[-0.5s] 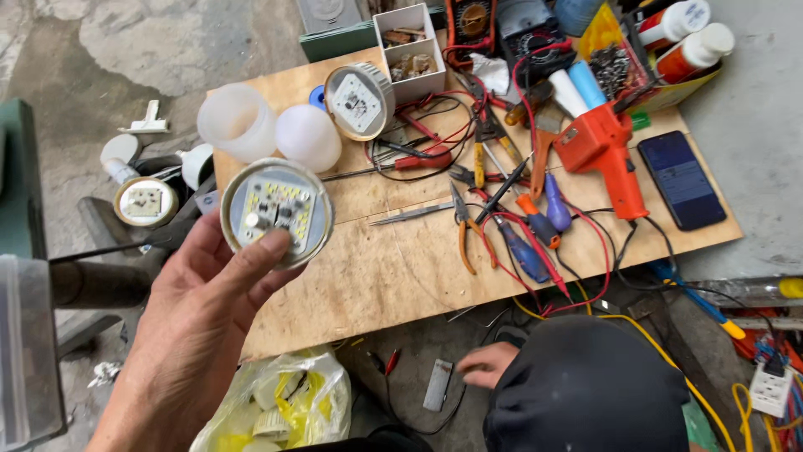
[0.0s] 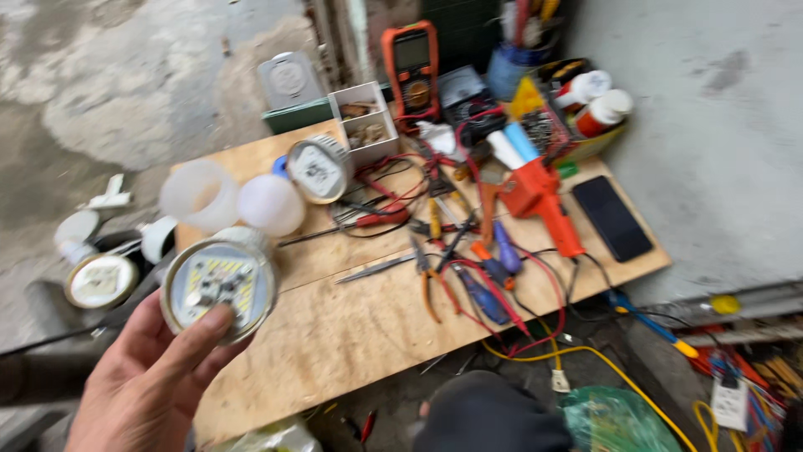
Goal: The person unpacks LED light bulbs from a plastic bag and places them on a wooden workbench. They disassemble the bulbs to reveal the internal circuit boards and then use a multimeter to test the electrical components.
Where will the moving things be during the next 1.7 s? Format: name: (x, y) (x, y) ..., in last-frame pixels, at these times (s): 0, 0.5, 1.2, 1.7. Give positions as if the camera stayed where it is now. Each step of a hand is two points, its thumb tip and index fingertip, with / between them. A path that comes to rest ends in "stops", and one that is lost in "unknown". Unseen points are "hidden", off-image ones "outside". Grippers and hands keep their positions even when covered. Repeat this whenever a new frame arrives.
opened LED bulb with yellow-chip circuit board: (220, 289) (274, 269) (294, 238) (307, 242)
small flat gray rectangular piece: (507, 358) (622, 250) (584, 220) (584, 220)
left hand: (220, 321)/(212, 278) (273, 298)/(267, 259) (295, 258)/(285, 236) (312, 261)/(293, 243)
right hand: outside/(425, 439) (626, 266)/(628, 250) (540, 239)/(544, 240) (542, 235)/(551, 242)

